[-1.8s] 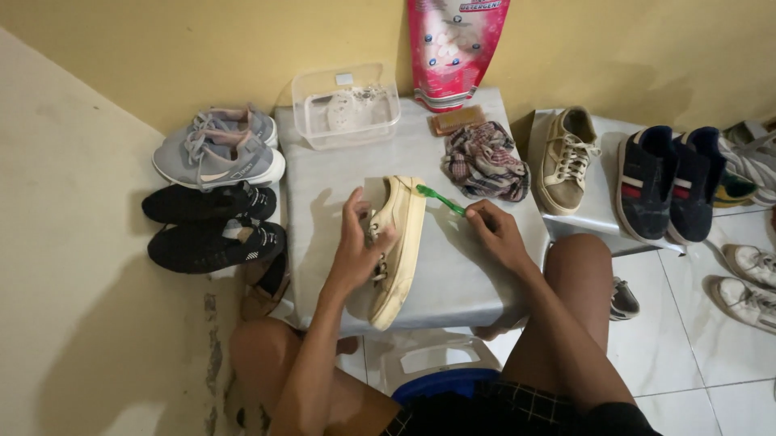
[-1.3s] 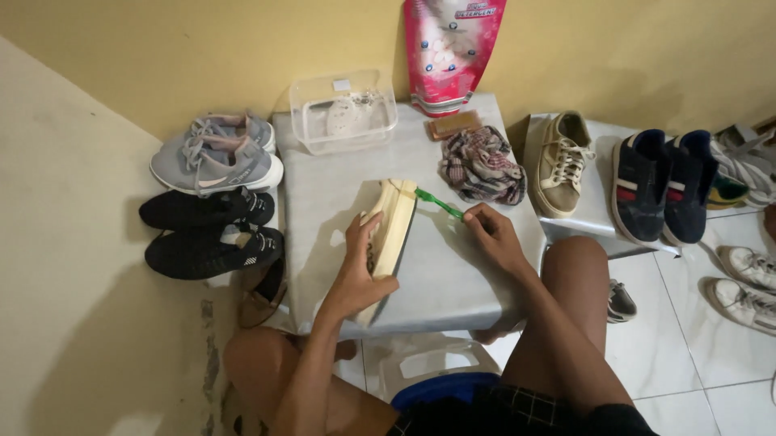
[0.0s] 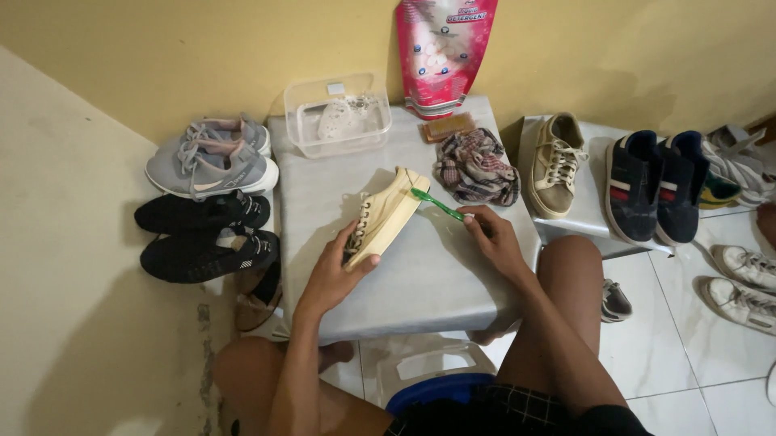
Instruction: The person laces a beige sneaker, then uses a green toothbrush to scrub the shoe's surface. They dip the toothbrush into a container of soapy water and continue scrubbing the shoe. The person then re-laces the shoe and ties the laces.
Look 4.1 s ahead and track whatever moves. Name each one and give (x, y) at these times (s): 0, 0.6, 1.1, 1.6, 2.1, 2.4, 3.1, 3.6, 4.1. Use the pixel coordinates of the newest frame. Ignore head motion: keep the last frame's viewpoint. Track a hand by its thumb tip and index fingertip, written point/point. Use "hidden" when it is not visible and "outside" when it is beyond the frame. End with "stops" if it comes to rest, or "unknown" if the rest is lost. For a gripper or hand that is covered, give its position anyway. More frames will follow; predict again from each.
beige lace-up sneaker: (384, 222) (386, 221) (384, 221) (386, 220) (387, 220) (390, 219) (387, 220) (395, 209) (418, 224)
green toothbrush: (446, 210) (450, 206) (456, 203) (475, 192) (487, 186) (472, 189) (456, 203) (455, 211) (450, 222)
left hand: (385, 256)/(358, 218) (382, 257)/(359, 225) (382, 254)/(359, 227) (381, 254)/(357, 230) (380, 254)/(355, 235) (385, 257)/(359, 225) (381, 263)/(347, 236) (392, 262)/(354, 225) (402, 283)/(373, 232)
right hand: (466, 219)/(458, 209) (468, 217)/(458, 208) (471, 215)/(462, 206) (486, 204)/(478, 196) (496, 200)/(489, 191) (477, 212)/(475, 194) (457, 220)/(469, 221) (450, 220)/(463, 211) (439, 221)/(442, 165)

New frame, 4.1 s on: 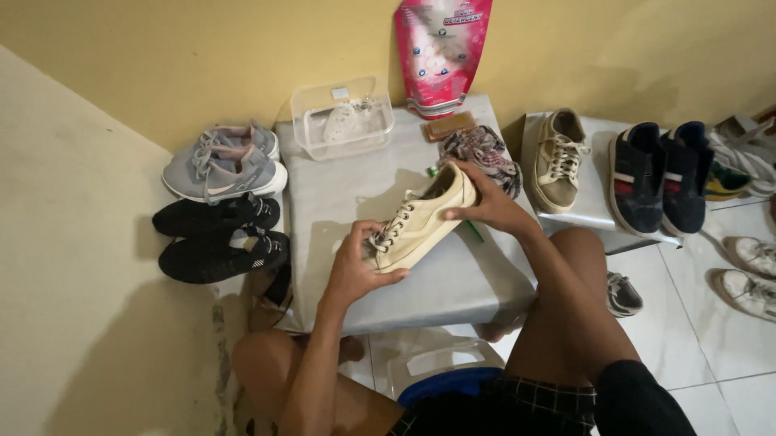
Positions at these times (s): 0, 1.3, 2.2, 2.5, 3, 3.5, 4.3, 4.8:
beige lace-up sneaker: (423, 220) (394, 224) stops
left hand: (410, 277)/(380, 229) (392, 253)/(390, 218) (385, 254)/(389, 255) (374, 250)/(366, 251) (317, 223)/(303, 233) (405, 256)/(388, 220) (398, 236)/(387, 219) (401, 241)/(396, 222)
right hand: (444, 217)/(446, 163) (404, 265)/(420, 227) (412, 258)/(399, 231) (411, 257)/(404, 241) (418, 253)/(418, 238) (423, 231)/(420, 229) (446, 244)/(419, 225) (409, 235)/(411, 227)

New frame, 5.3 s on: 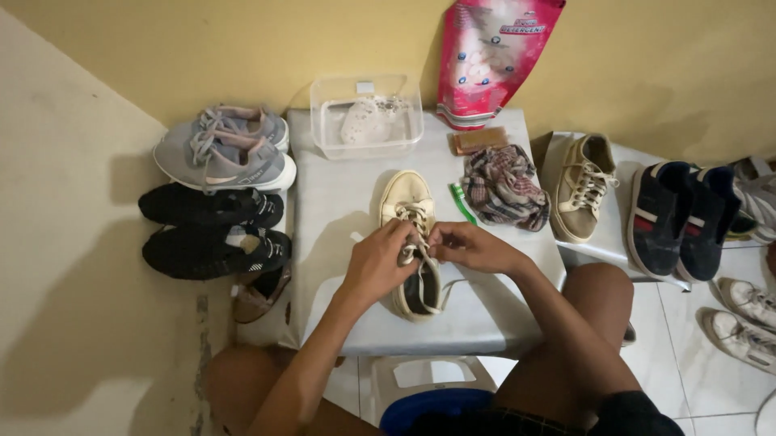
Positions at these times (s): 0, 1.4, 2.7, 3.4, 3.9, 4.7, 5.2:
left hand: (415, 265)/(414, 240) (415, 252)/(409, 245) (397, 225)/(394, 206) (381, 229)/(381, 212) (371, 211)/(357, 217) (395, 258)/(395, 256) (427, 274)/(403, 234)
right hand: (429, 253)/(432, 252) (432, 243)/(430, 238) (450, 228)/(443, 213) (433, 238)/(430, 226) (422, 262)/(427, 232) (441, 237)/(440, 228) (438, 238)/(437, 221)

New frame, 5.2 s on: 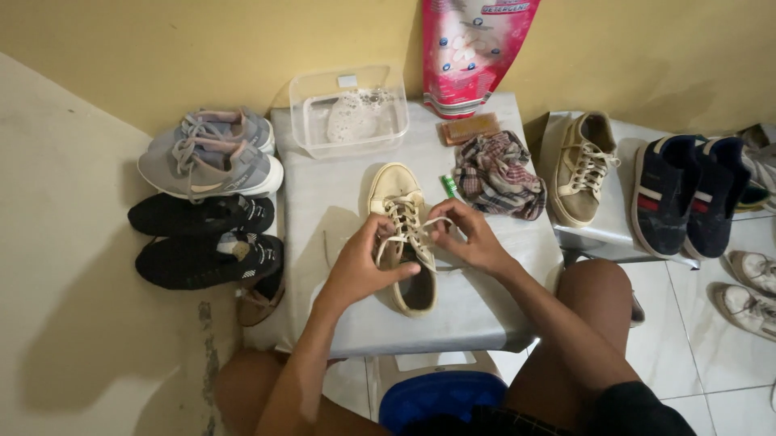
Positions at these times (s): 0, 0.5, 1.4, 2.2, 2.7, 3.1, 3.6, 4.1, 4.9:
left hand: (418, 274)/(392, 233) (395, 263)/(395, 226) (388, 260)/(385, 225) (394, 258)/(376, 258) (411, 257)/(412, 238) (413, 255)/(420, 243) (425, 245)/(418, 245) (418, 239)/(415, 238) (421, 245)/(423, 241)
right hand: (429, 235)/(428, 217) (421, 268)/(414, 203) (429, 263)/(426, 204) (422, 264)/(447, 258) (417, 267)/(431, 220) (431, 247)/(432, 239) (449, 223)/(446, 222) (419, 256)/(414, 243) (462, 213)/(457, 210)

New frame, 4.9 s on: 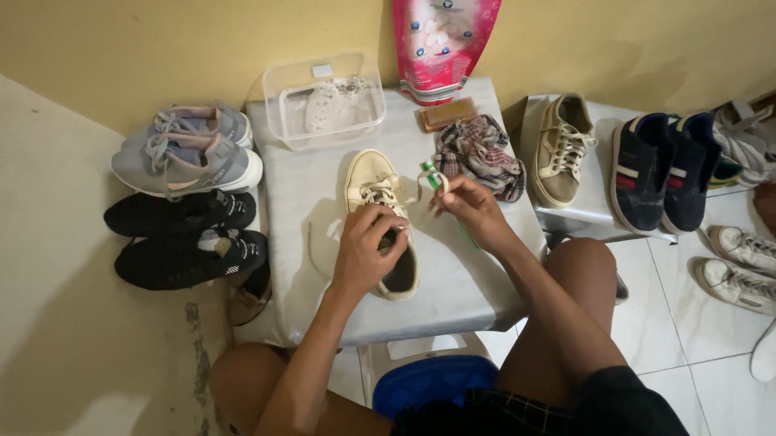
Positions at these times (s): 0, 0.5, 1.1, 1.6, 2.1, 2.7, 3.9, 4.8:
left hand: (405, 230)/(406, 226) (368, 219)/(371, 209) (382, 236)/(378, 218) (381, 241)/(378, 212) (381, 241)/(374, 213) (385, 240)/(372, 221) (383, 238)/(374, 228) (383, 228)/(372, 230)
right hand: (444, 197)/(440, 194) (419, 215)/(418, 211) (399, 252)/(396, 209) (400, 219)/(397, 217) (403, 218)/(401, 216) (416, 216)/(416, 206) (533, 170)/(500, 158) (397, 269)/(401, 224)

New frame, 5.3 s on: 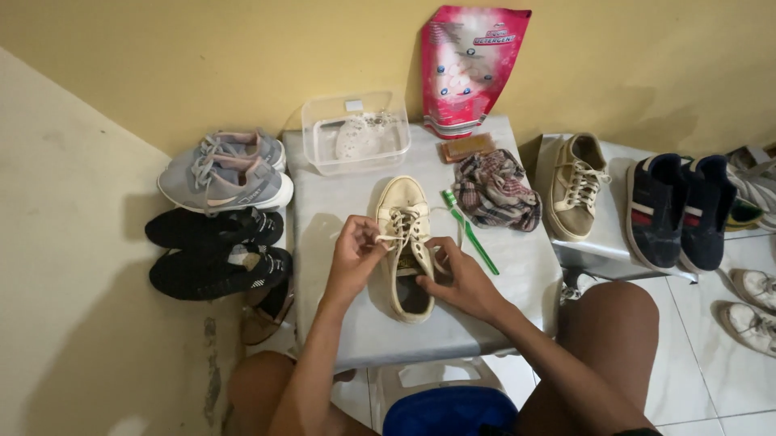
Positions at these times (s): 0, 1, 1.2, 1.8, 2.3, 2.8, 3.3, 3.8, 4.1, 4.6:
left hand: (386, 244)/(376, 228) (371, 250)/(368, 231) (346, 233)/(344, 222) (349, 250)/(349, 243) (357, 269)/(350, 277) (378, 253)/(372, 244) (410, 267)/(408, 268) (416, 277)/(402, 267) (395, 252)/(398, 255) (312, 233)/(332, 264)
right hand: (419, 284)/(427, 247) (416, 277)/(439, 271) (415, 276)/(437, 276) (417, 275)/(435, 274) (415, 277)/(434, 275) (419, 269)/(431, 273) (446, 249)/(439, 258) (434, 285)/(420, 276) (434, 279)/(411, 277) (400, 304)/(404, 276)

